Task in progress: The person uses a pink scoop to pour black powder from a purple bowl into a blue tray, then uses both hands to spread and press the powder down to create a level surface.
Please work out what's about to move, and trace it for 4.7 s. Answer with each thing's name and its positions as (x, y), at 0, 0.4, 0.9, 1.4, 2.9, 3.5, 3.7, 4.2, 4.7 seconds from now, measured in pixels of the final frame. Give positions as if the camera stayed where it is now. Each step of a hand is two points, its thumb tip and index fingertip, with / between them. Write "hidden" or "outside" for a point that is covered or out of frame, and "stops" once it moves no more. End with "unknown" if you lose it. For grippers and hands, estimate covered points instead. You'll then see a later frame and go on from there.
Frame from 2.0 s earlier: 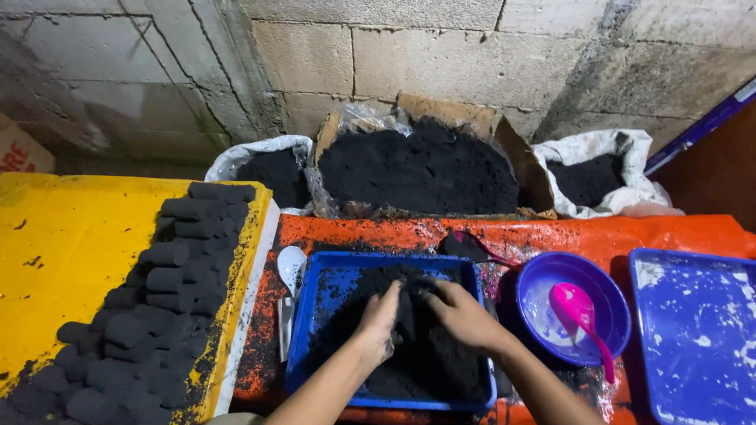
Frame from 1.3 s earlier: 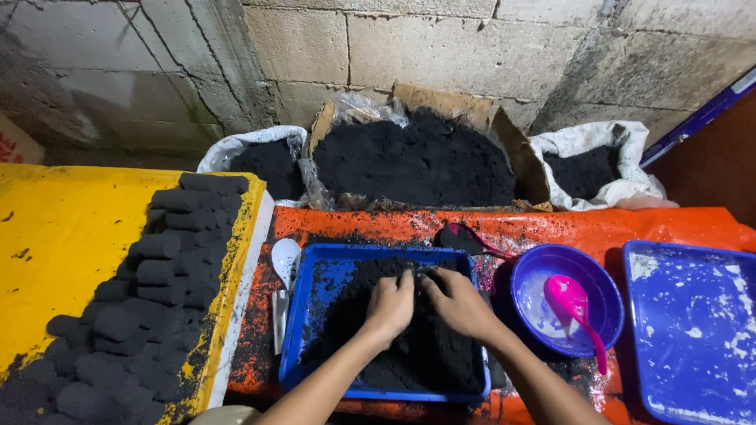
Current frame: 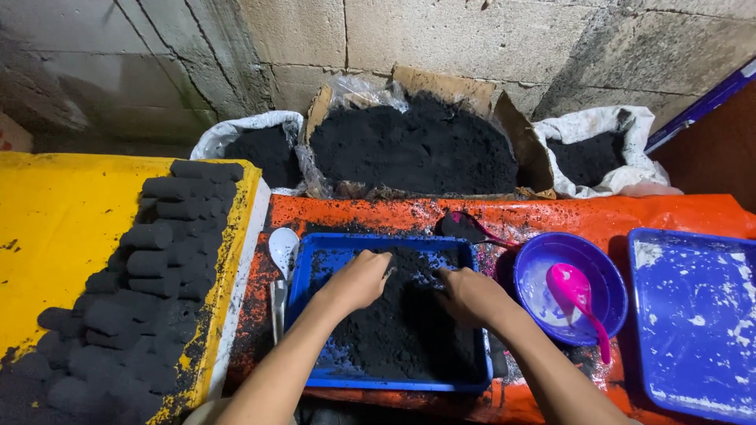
left hand: (380, 278)/(387, 257) (397, 267)/(386, 271) (383, 276)/(375, 287) (393, 280)/(391, 246) (344, 267)/(349, 278) (340, 277)/(338, 286) (330, 281)/(333, 293) (338, 285)/(344, 288) (397, 266)/(384, 271)
right hand: (439, 301)/(443, 286) (436, 306)/(440, 287) (434, 298)/(435, 270) (431, 294)/(434, 269) (378, 332)/(396, 266) (381, 325)/(373, 315) (402, 306)/(402, 290) (407, 329)/(400, 319) (432, 269)/(415, 265)

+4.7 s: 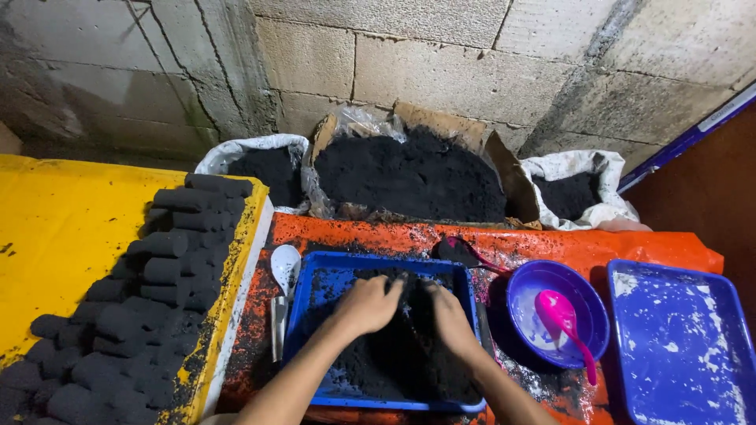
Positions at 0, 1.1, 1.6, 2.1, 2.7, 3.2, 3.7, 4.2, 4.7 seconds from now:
black powder mixture: (399, 336) (407, 330) (404, 327) (411, 329) (404, 332) (393, 326) (384, 330) (394, 330) (385, 333)
left hand: (404, 281)/(389, 286) (407, 297)/(397, 276) (396, 309)/(387, 301) (414, 304)/(417, 264) (408, 301)/(409, 282) (376, 305)/(389, 294) (363, 312)/(348, 278) (368, 302)/(355, 277) (350, 262)/(353, 292)
right hand: (435, 285)/(418, 282) (433, 288)/(424, 289) (420, 299)/(425, 300) (427, 275)/(417, 292) (422, 287)/(414, 297) (354, 368)/(370, 311) (402, 362)/(419, 304) (419, 308)/(440, 282) (369, 378)/(378, 291)

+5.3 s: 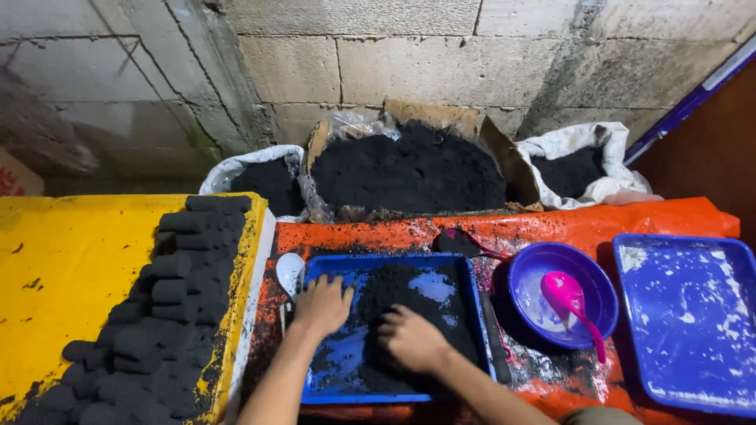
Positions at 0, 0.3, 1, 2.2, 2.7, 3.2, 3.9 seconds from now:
left hand: (352, 287)/(341, 279) (378, 304)/(352, 291) (403, 333)/(401, 311) (396, 301)/(401, 286) (405, 310)/(396, 289) (409, 272)/(405, 268) (391, 303)/(377, 306)
right hand: (387, 359)/(385, 346) (384, 382)/(395, 298) (423, 306)/(436, 304) (419, 280)/(408, 287) (438, 268)/(417, 278) (427, 266)/(412, 283) (414, 288)/(425, 295)

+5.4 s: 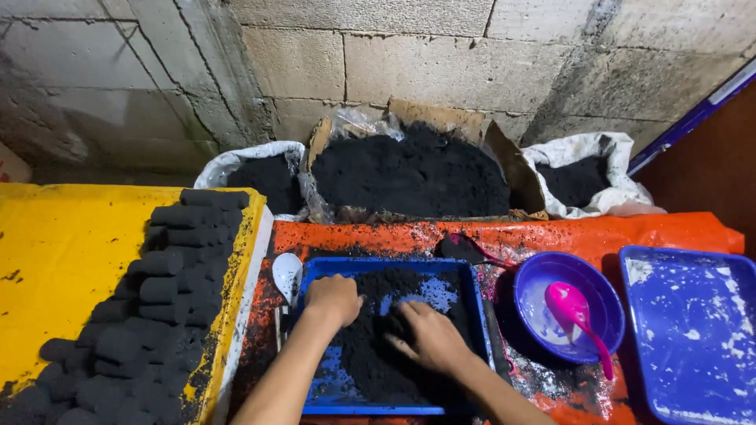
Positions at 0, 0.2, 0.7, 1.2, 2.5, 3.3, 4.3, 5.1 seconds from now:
black powder mixture: (390, 338) (391, 336) (392, 337) (393, 334) (416, 340) stops
left hand: (361, 297)/(343, 308) (366, 300)/(348, 306) (367, 300)/(351, 305) (382, 319)/(355, 296) (413, 312)/(412, 295) (391, 294)/(396, 278) (409, 299)/(395, 309) (416, 298)/(399, 316)
right hand: (389, 339)/(395, 304) (399, 380)/(416, 290) (399, 342)/(386, 323) (402, 339)/(417, 286) (455, 310)/(455, 307) (454, 316)/(451, 303) stops

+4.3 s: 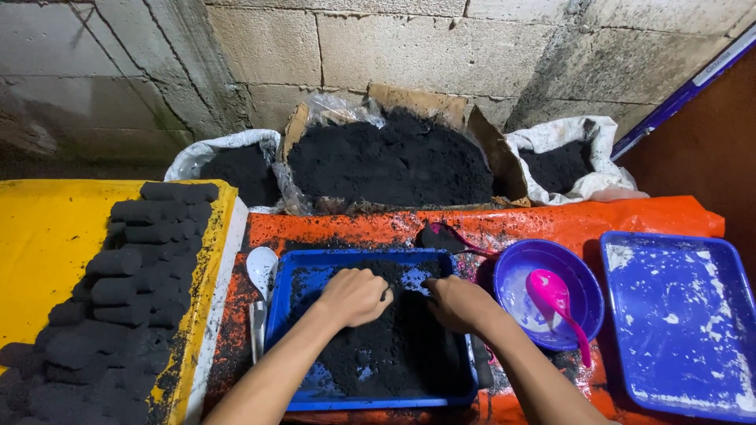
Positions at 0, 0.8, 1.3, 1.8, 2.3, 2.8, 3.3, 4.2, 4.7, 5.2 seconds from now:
left hand: (383, 292)/(370, 303) (390, 291)/(372, 311) (389, 296)/(373, 306) (393, 300)/(368, 318) (406, 300)/(381, 315) (374, 311)/(368, 320) (395, 309)/(387, 311) (408, 353)/(406, 295) (387, 332)/(393, 301) (332, 291)/(325, 270)
right hand: (429, 304)/(429, 294) (429, 306)/(427, 291) (428, 304)/(425, 291) (429, 306)/(426, 293) (435, 304)/(430, 294) (434, 300)/(431, 282) (434, 302)/(431, 288) (432, 294)/(429, 273) (432, 301)/(426, 277) (345, 380)/(335, 324)

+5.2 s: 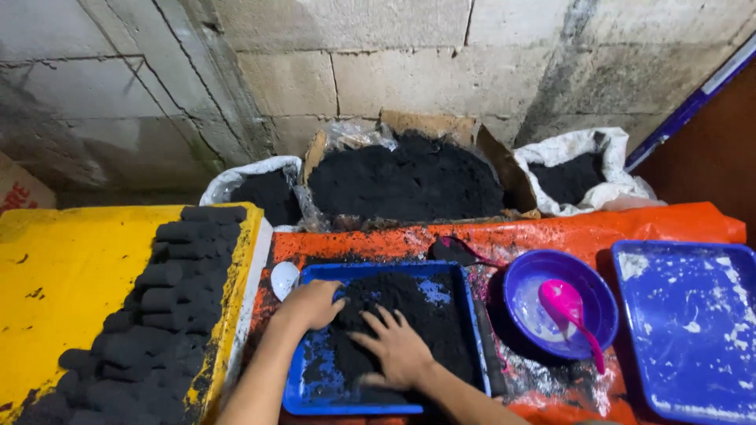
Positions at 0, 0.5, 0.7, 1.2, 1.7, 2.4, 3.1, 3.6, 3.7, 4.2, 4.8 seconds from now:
black powder mixture: (397, 334) (385, 338) (381, 342) (382, 340) (389, 340) (396, 340) (390, 341) (390, 341) (390, 341) (388, 344) (398, 345)
left hand: (346, 301)/(340, 282) (332, 308)/(325, 294) (338, 307)/(323, 312) (328, 314)/(318, 307) (324, 300)/(311, 289) (337, 308)/(326, 291) (342, 315)/(331, 302) (351, 327)/(337, 321) (350, 328)/(340, 315) (347, 325)/(335, 323) (359, 305)/(354, 290)
right hand: (357, 385)/(349, 333) (391, 329)/(393, 329) (385, 312)/(390, 303) (370, 371)/(360, 328) (328, 379)/(319, 375) (407, 329)/(416, 323) (395, 326)/(400, 318) (389, 359)/(388, 297) (375, 354)/(374, 309) (387, 311)/(389, 310) (409, 304)/(403, 294)

